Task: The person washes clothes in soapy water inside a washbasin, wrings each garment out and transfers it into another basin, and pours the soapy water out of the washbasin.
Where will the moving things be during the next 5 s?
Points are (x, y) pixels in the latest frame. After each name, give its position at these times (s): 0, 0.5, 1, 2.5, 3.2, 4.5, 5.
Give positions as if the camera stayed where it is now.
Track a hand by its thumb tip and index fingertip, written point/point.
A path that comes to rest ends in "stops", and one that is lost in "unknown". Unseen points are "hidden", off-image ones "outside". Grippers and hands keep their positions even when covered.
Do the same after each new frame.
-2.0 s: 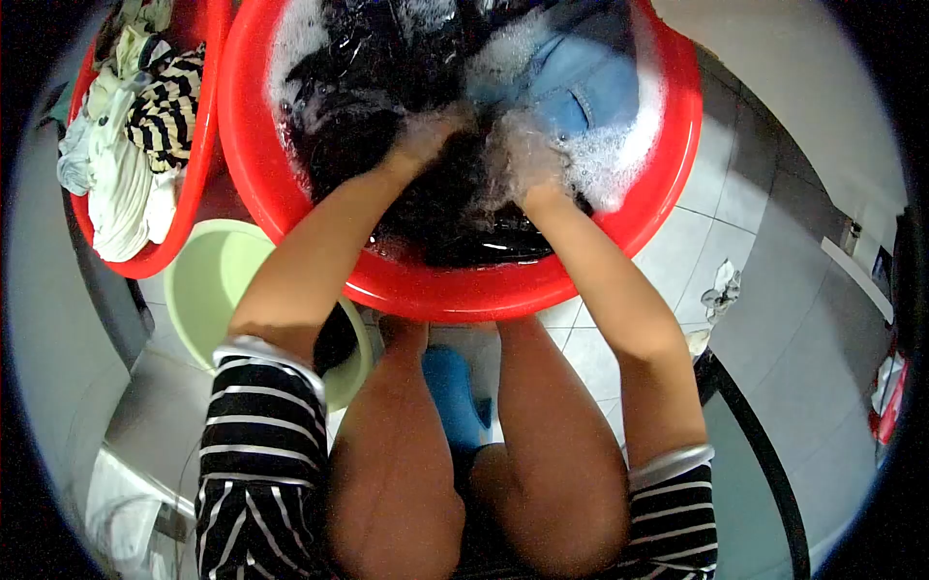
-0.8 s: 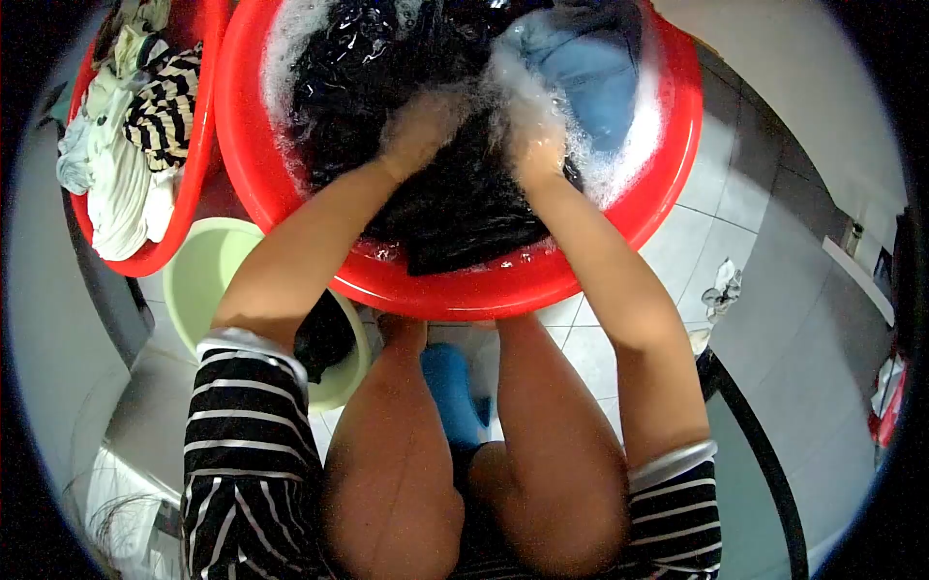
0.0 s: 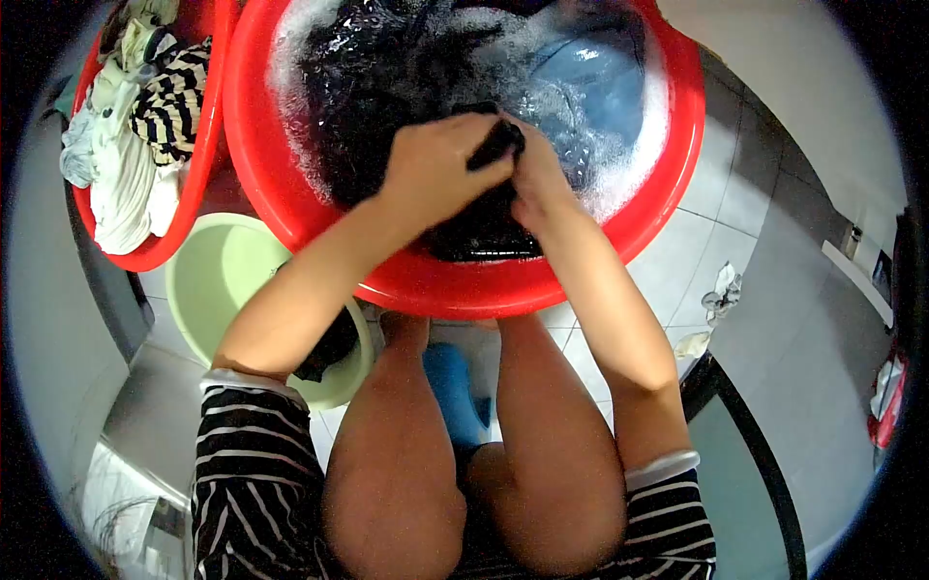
black garment: (472, 188) (458, 193) (479, 181) (498, 175) (448, 161) (453, 159) (455, 157)
left hand: (502, 154)/(488, 117) (451, 158)/(459, 123) (494, 152)/(480, 110) (449, 215)/(438, 128) (443, 138)/(455, 105) (413, 137)/(418, 108) (423, 169)/(423, 104)
right hand: (499, 108)/(475, 115) (495, 163)/(514, 136) (498, 100)/(483, 90) (532, 231)/(548, 143) (465, 175)/(486, 129) (469, 184)/(489, 137) (553, 159)/(539, 145)

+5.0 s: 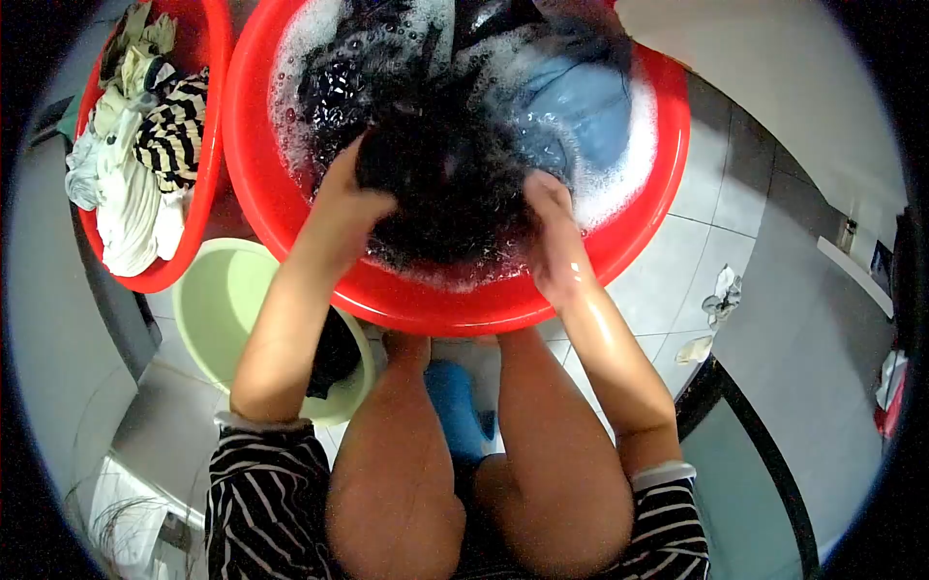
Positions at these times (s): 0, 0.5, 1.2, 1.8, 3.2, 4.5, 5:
black garment: (443, 181) (513, 255) (484, 246) (537, 257) (553, 278) (520, 275) (340, 354)
left hand: (411, 196)/(410, 132) (504, 519)/(618, 419) (375, 171)/(418, 127) (486, 292)/(488, 248) (416, 250)/(443, 214) (345, 259)/(404, 242) (261, 421)/(272, 394)
right hand: (538, 177)/(526, 164) (539, 198)/(472, 187) (524, 260)/(486, 221) (547, 205)/(515, 173) (517, 294)/(514, 223) (456, 259)/(449, 218) (226, 449)/(214, 393)

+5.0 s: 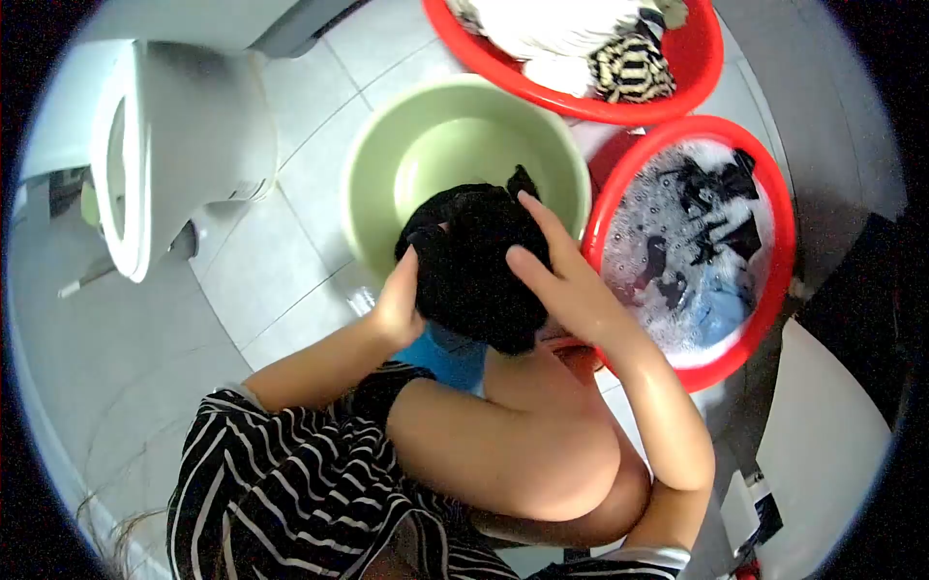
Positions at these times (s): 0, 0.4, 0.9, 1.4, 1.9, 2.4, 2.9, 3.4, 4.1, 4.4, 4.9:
black garment: (476, 268) (464, 197) stops
black garment: (711, 210) (711, 210) (711, 210) (684, 231) (698, 258) (678, 270) (678, 283) (694, 289) (614, 268) (674, 280) (704, 276)
left hand: (422, 244)/(452, 239) (382, 271)/(393, 252) (670, 257)/(678, 244) (653, 229)/(657, 203) (685, 311)/(674, 297) (684, 262)/(706, 233) (714, 282)/(712, 272) (695, 246)/(705, 233) (653, 230)/(666, 221) (702, 216)/(682, 198) (724, 240)/(715, 251)
right hand: (514, 255)/(529, 205) (479, 210)/(444, 238) (667, 278)/(668, 269) (682, 283)/(697, 274) (693, 289)/(696, 274) (705, 265)/(734, 260) (715, 266)/(704, 253) (719, 321)/(724, 319) (657, 266)/(669, 254) (721, 299)/(728, 289) (690, 354)/(705, 337)

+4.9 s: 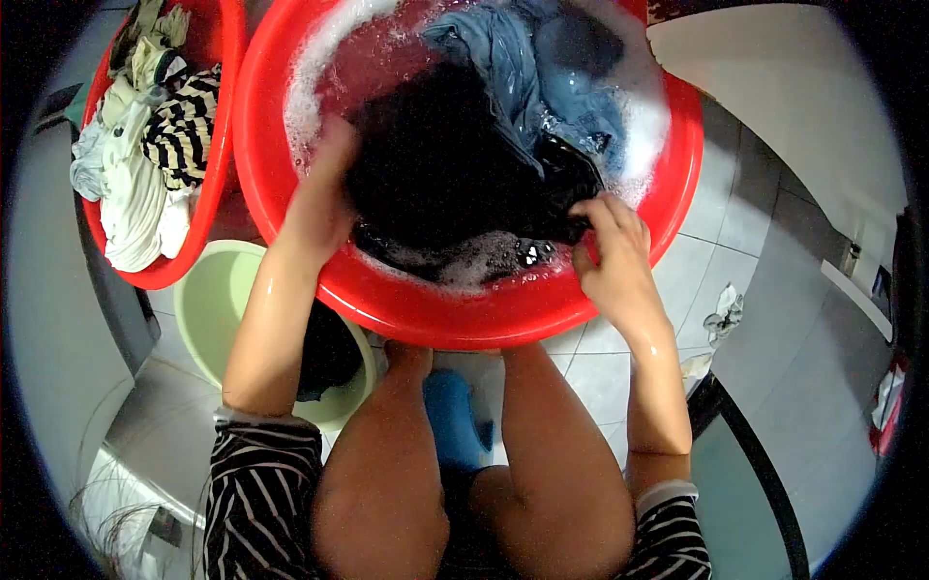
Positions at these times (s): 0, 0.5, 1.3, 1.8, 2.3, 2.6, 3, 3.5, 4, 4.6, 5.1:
black garment: (450, 167) (452, 190) (508, 192) (496, 204) (461, 201) (491, 179) (516, 184) (467, 182) (467, 174) (329, 232) (446, 367)
left hand: (370, 123)/(418, 124) (441, 148)/(433, 119) (347, 186)/(347, 180) (465, 202)/(485, 139) (474, 170)/(476, 142) (430, 124)/(427, 112) (355, 181)/(358, 125) (458, 152)/(444, 114) (452, 128)/(446, 117) (504, 267)/(507, 223) (377, 196)/(450, 186)
right hand: (587, 244)/(580, 203) (465, 182)/(500, 144) (667, 278)/(669, 205) (526, 225)/(543, 184) (485, 197)/(493, 165) (554, 148)/(553, 141) (660, 217)/(640, 175) (487, 182)/(511, 152) (525, 169)/(525, 167) (497, 264)/(518, 207) (809, 502)/(835, 391)

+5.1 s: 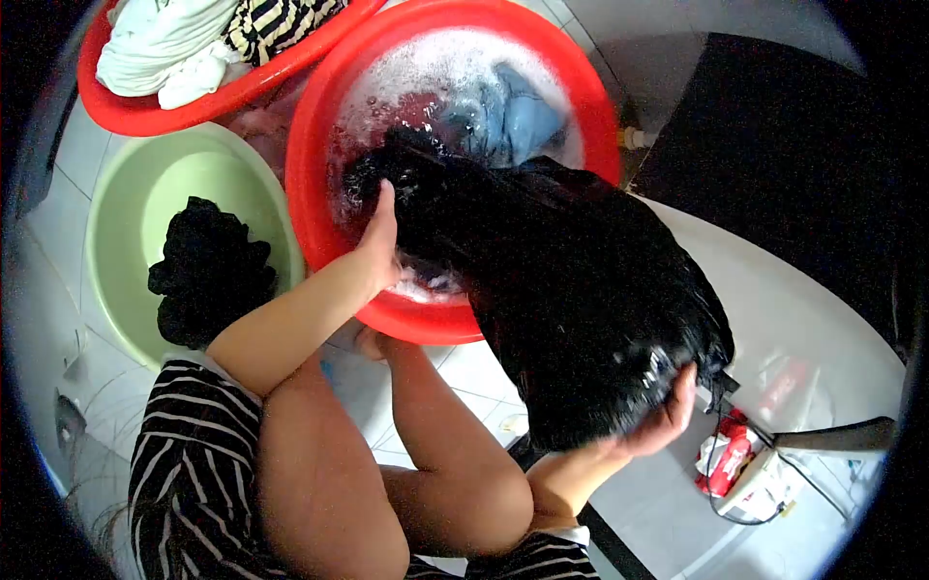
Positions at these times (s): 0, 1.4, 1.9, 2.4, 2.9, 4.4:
black garment: (566, 283) (469, 222) (476, 200) (473, 200) (426, 232) (415, 227)
left hand: (392, 182)/(435, 205) (427, 184)/(440, 146) (506, 227)/(506, 205) (434, 156)/(452, 126) (429, 164)/(432, 134) (415, 172)/(416, 145)
right hand: (681, 373)/(677, 336) (454, 209)/(449, 197) (514, 202)/(493, 188) (500, 244)/(515, 226) (458, 194)/(476, 179) (448, 207)/(462, 195)

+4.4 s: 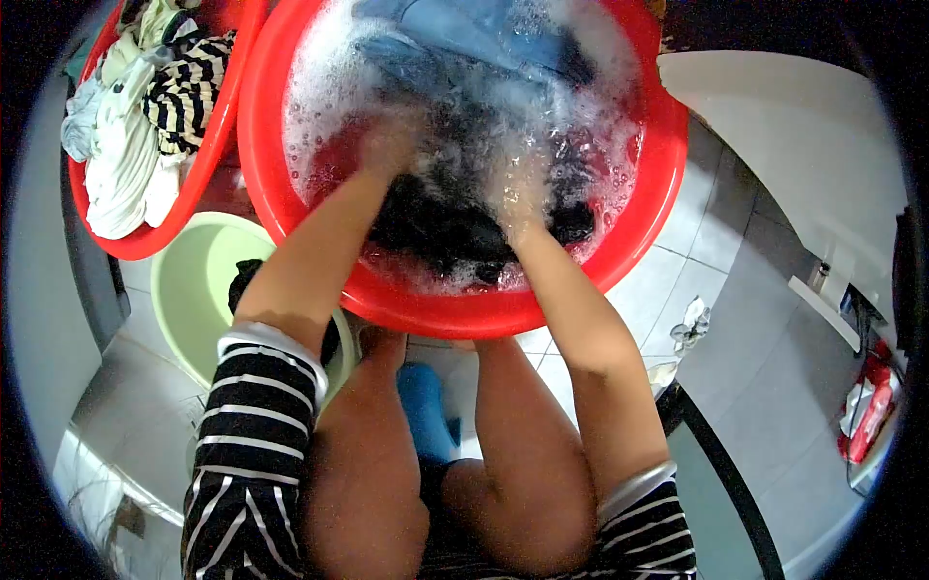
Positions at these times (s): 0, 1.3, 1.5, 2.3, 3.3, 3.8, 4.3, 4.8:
black garment: (457, 203) (439, 208) (440, 215) (468, 167) (446, 220) (472, 209) (467, 198) (442, 197)
left hand: (429, 144)/(419, 115) (430, 174)/(438, 125) (424, 149)/(430, 125) (530, 193)/(517, 159) (433, 155)/(449, 120) (507, 150)/(499, 125) (405, 105)/(396, 83) (428, 144)/(430, 92)
right hand: (482, 166)/(497, 145) (469, 205)/(492, 146) (488, 185)/(502, 142) (522, 160)/(508, 143) (497, 181)/(511, 147) (519, 128)/(489, 130) (559, 167)/(574, 152) (476, 162)/(493, 128)

